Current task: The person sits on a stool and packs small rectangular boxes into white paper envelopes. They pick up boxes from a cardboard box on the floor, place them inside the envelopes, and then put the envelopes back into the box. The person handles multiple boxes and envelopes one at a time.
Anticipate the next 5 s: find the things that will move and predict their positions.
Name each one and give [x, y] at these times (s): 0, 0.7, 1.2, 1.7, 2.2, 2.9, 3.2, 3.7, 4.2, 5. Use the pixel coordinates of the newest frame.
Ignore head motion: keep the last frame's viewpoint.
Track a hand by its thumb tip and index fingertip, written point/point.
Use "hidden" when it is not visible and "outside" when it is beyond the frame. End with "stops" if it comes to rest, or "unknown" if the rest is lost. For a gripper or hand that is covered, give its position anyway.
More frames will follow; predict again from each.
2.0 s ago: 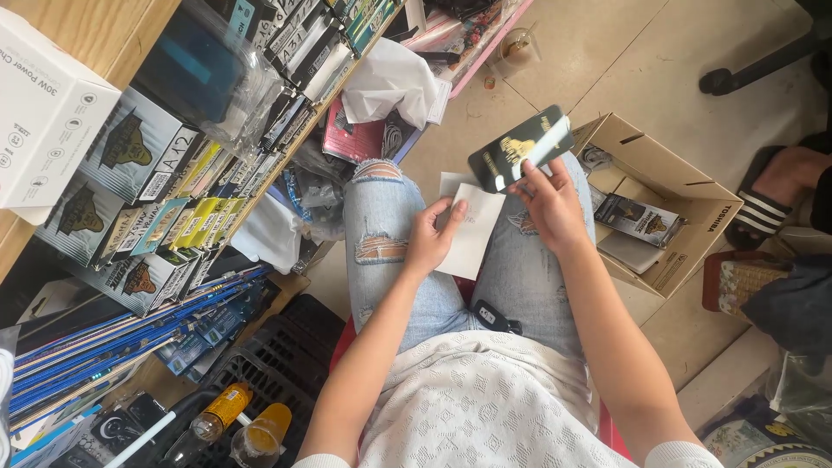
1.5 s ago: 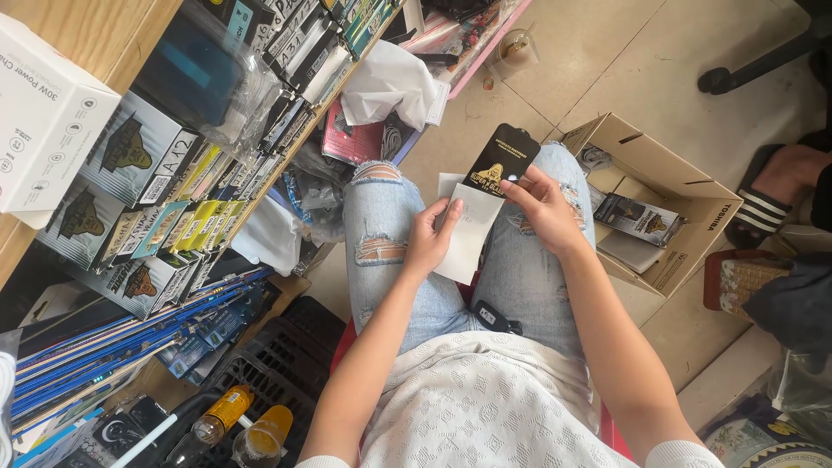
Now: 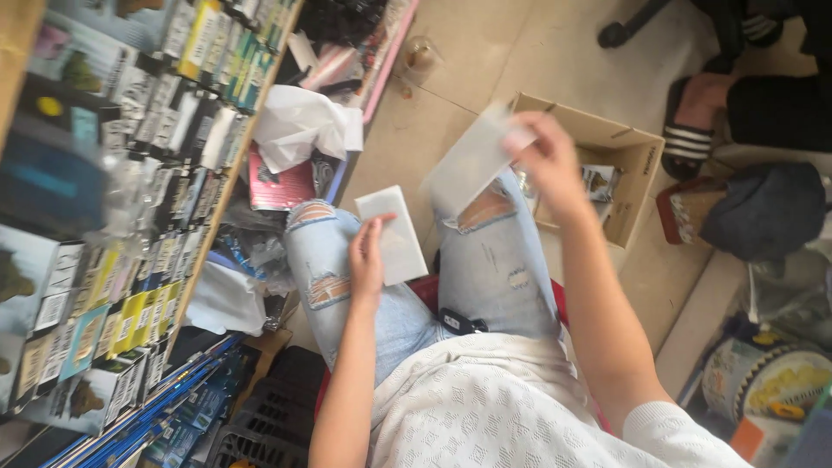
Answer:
white paper envelope: [471, 162] [586, 209] [584, 214] [576, 212] [582, 214] stops
white paper envelope: [393, 235] [403, 236] [408, 236] [406, 237] [399, 235] [405, 241] [407, 239] [404, 237] [405, 237] [403, 253]
left hand: [374, 219]/[393, 213] [389, 219]/[408, 214] [396, 221]/[417, 217] [399, 228]/[407, 210] [396, 222]/[379, 203] [406, 224]/[403, 222] [406, 228]/[408, 221] [400, 225]/[404, 217] [393, 224]/[400, 214] [387, 225]/[391, 213]
right hand: [503, 142]/[510, 120] [605, 214]/[613, 207] [596, 223]/[601, 218] [596, 213]/[612, 207] [460, 149]/[455, 143] [399, 206]/[399, 204] [415, 172]/[415, 177] [415, 174]/[403, 166] [430, 156]/[421, 152] [398, 239]/[369, 223]

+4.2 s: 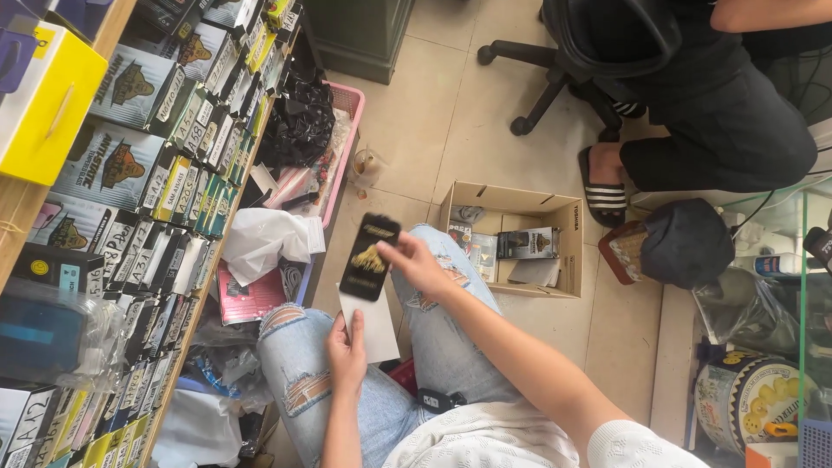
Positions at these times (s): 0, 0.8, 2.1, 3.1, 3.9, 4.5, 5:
black screen protector with gold logo: [369, 257] [356, 272] [363, 270] [331, 273] [328, 272] [325, 273] [342, 270]
white paper envelope: [370, 324] [371, 340] [375, 330] [352, 337] [353, 336] [351, 336] [360, 330]
left hand: [357, 314]/[363, 303] [352, 315]/[355, 303] [357, 310]/[364, 315] [332, 307]/[342, 310] [330, 308]/[341, 310] [332, 315]/[340, 312] [341, 310]/[351, 314]
right hand: [380, 248]/[372, 245] [359, 326]/[332, 316] [364, 266]/[360, 221] [349, 320]/[327, 309] [346, 311]/[329, 310] [347, 317]/[326, 306] [364, 263]/[351, 239]

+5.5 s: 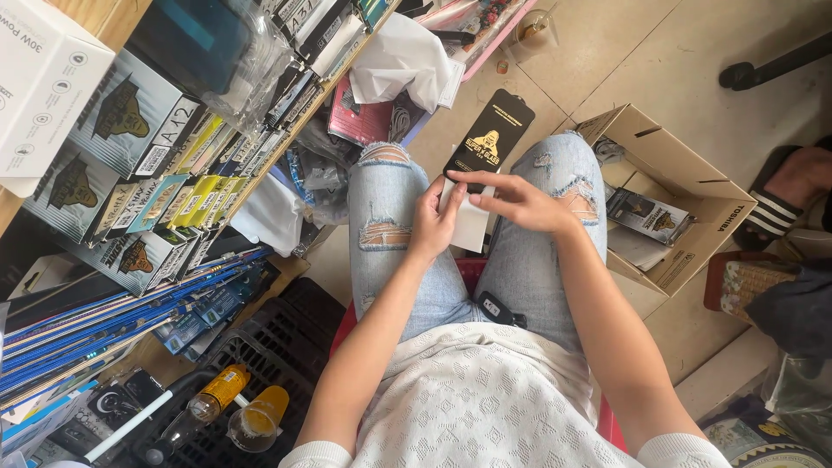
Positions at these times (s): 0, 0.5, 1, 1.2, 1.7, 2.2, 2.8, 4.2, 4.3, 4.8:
black screen protector with gold logo: [489, 140] [497, 146] [496, 143] [489, 142] [513, 131] [527, 119] [502, 146] hidden hidden hidden
white paper envelope: [468, 218] [475, 217] [476, 215] [478, 211] [479, 207] [480, 205] [479, 210] [693, 167] [694, 197] [641, 241]
left hand: [465, 178]/[468, 191] [472, 183]/[474, 194] [468, 188]/[471, 197] [476, 188]/[474, 190] [466, 189]/[469, 214] [473, 193]/[477, 209] [474, 189]/[480, 207] [453, 227]/[454, 195] [434, 251]/[406, 213] [417, 256]/[365, 229]
right hand: [470, 200]/[449, 177] [488, 166]/[486, 124] [525, 135]/[563, 87] [499, 151]/[498, 136] [522, 134]/[521, 129] [533, 134]/[540, 112] [512, 149]/[518, 116] [738, 180]/[741, 170] [726, 210]/[733, 204] [659, 252]/[670, 251]

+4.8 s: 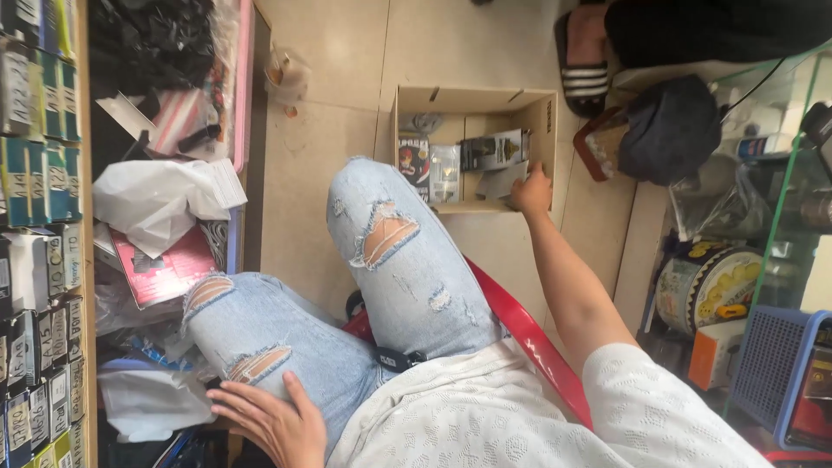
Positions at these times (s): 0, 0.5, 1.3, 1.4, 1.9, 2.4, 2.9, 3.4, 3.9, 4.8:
white paper envelope: [503, 181] [499, 187] [498, 186] [498, 185] [496, 186] [496, 187] [484, 195] hidden hidden hidden
stack of white paper envelopes: hidden hidden hidden hidden hidden hidden hidden [503, 167] [469, 360] [358, 329]
left hand: [284, 375]/[219, 389] [255, 341]/[196, 357] [257, 335]/[196, 347] [257, 336]/[196, 347] [257, 336]/[196, 347] [256, 337]/[196, 347] [256, 337]/[197, 346] [250, 333]/[193, 340] [428, 339]/[471, 268] [332, 299]/[348, 279]
right hand: [521, 181]/[530, 173] [516, 196]/[537, 170] [517, 196]/[527, 167] [516, 198]/[528, 166] [514, 196]/[526, 168] [515, 198]/[522, 181] [506, 189]/[508, 180] [525, 172]/[532, 162] [494, 316]/[479, 321] [494, 179]/[521, 161]

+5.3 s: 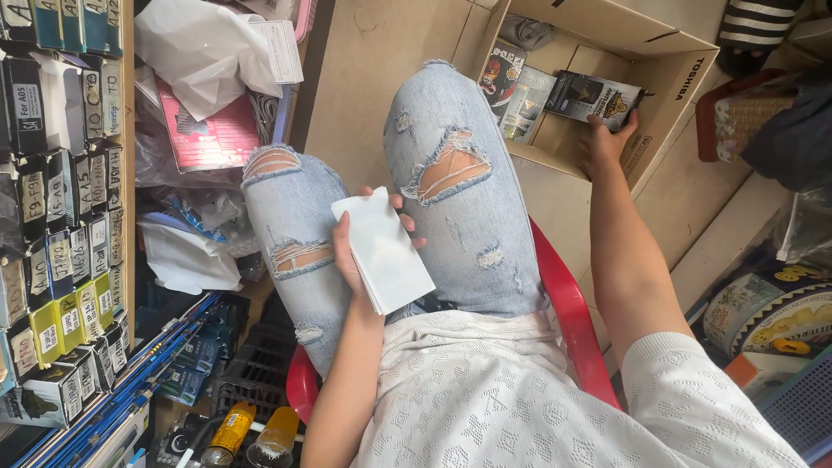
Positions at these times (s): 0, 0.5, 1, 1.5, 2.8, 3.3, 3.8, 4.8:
stack of white paper envelopes: [382, 251] [379, 248] [359, 256] [276, 266] [326, 211] hidden hidden hidden
silver anti-static screen protector box: [595, 100] [599, 87] [619, 88] [408, 260] [399, 248] [371, 241] [380, 242] [392, 257]
left hand: [348, 217]/[369, 192] [343, 212]/[366, 190] [318, 221]/[343, 202] [217, 247]/[226, 217] [263, 249]/[314, 201] [288, 226]/[285, 205] [303, 226]/[305, 218] [324, 238]/[329, 237]
right hand: [589, 113]/[632, 110] [592, 111]/[618, 88] [645, 83]/[692, 51] [375, 256]/[334, 205] [364, 231]/[332, 174] [350, 235]/[325, 175] [359, 226]/[335, 181] [379, 180]/[370, 198]

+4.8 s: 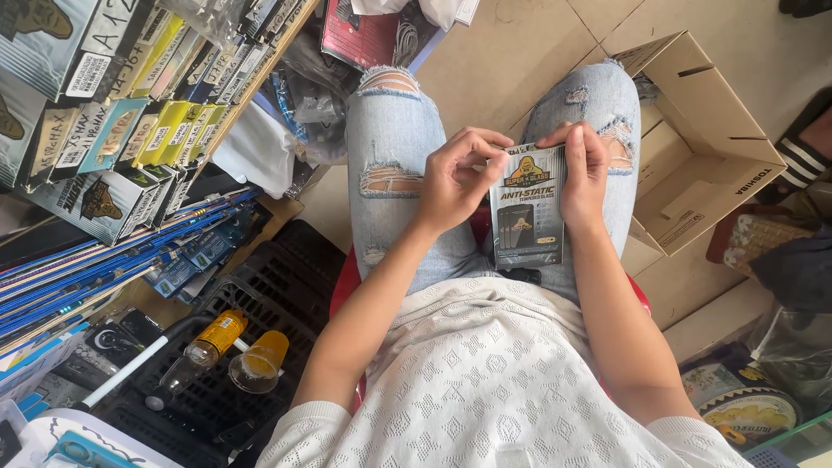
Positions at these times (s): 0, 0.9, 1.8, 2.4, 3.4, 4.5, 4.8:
silver anti-static screen protector box: [528, 208] [514, 213] [161, 270] [118, 258] hidden hidden hidden
left hand: [504, 158]/[502, 161] [508, 173]/[496, 143] [140, 335]/[100, 330] [154, 320]/[133, 310] [119, 237]/[165, 202] [449, 121]/[435, 84] [467, 121]/[457, 85]
right hand: [578, 128]/[542, 145] [546, 138]/[526, 145] [536, 134]/[519, 131] [529, 136]/[516, 133] [523, 138]/[511, 134] [624, 152]/[623, 153] [583, 147]/[593, 153]

